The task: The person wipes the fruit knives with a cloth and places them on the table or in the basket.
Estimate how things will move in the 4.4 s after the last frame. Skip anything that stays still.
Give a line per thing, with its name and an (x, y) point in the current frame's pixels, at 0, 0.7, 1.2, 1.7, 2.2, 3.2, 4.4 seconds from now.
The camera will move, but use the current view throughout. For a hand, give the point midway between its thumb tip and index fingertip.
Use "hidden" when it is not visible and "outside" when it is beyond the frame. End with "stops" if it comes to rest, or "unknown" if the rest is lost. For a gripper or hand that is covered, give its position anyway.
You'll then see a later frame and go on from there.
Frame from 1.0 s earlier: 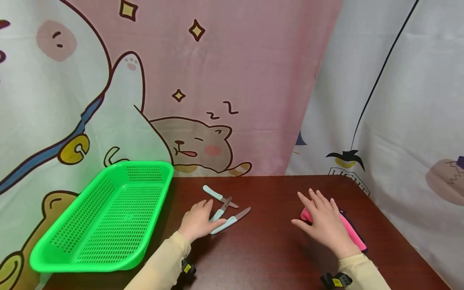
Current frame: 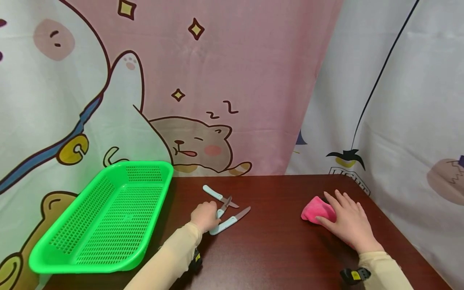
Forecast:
fruit knife with light blue handle: (219, 213) (218, 212) (224, 202) (229, 202) (224, 205) (230, 206) (233, 210)
pink cloth: (323, 214) (323, 214) (324, 216) (322, 215) (319, 213) (254, 201) (247, 190)
left hand: (222, 219) (219, 220) (226, 207) (233, 208) (232, 209) (239, 210) (241, 210)
right hand: (326, 207) (330, 206) (327, 208) (324, 214) (326, 215) (264, 202) (256, 195)

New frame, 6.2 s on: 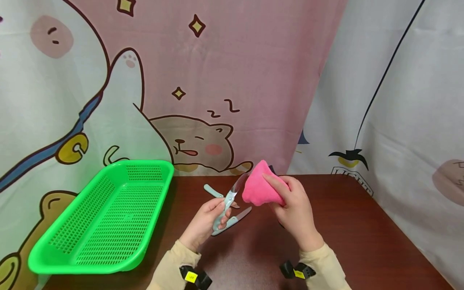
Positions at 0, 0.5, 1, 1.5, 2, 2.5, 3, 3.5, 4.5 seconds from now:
pink cloth: (263, 186) (242, 200) (241, 201) (254, 192) (263, 187) (267, 184) (247, 196) (238, 204) (257, 190)
right hand: (272, 188) (251, 203) (250, 203) (262, 195) (274, 190) (278, 188) (258, 198) (247, 205) (265, 194)

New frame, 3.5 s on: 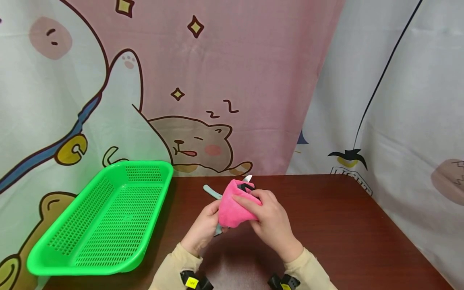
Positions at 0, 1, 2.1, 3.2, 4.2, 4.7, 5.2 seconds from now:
fruit knife with light blue handle: (228, 209) (233, 208) (219, 197) (222, 196) stops
pink cloth: (238, 205) (257, 191) (267, 184) (242, 201) (256, 191) (263, 188) (270, 184)
left hand: (238, 209) (241, 212) (226, 199) stops
right hand: (246, 206) (265, 194) (279, 187) (251, 203) (265, 194) (273, 189) (282, 186)

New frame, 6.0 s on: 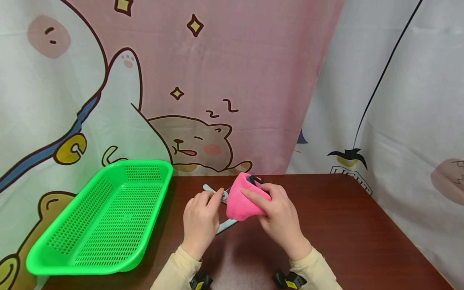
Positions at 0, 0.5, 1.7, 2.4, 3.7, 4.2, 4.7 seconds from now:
pink cloth: (246, 197) (241, 201) (263, 186) (269, 183) (245, 200) (258, 191) (271, 185)
right hand: (255, 200) (249, 203) (274, 189) (281, 186) (253, 202) (268, 193) (282, 188)

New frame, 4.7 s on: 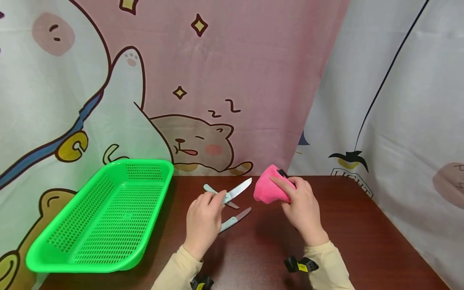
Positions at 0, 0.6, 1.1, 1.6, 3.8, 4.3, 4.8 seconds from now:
fruit knife with light blue handle: (226, 198) (214, 190) (192, 164) (142, 162) hidden hidden (113, 210)
left hand: (229, 199) (217, 190) (195, 165) (148, 162) unknown

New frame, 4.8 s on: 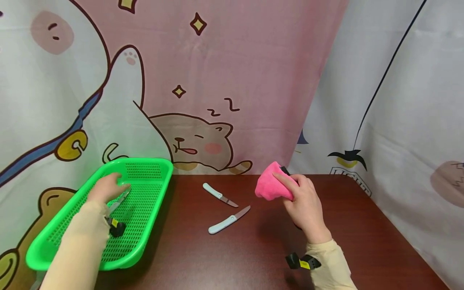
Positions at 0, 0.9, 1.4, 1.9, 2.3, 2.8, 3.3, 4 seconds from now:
fruit knife with light blue handle: (230, 220) (230, 220) (230, 220) (230, 220) (231, 219) (231, 219) (233, 219) (233, 197)
left hand: (130, 181) (191, 167) (228, 202) (237, 218) (235, 225) (233, 223) (232, 221) (239, 200)

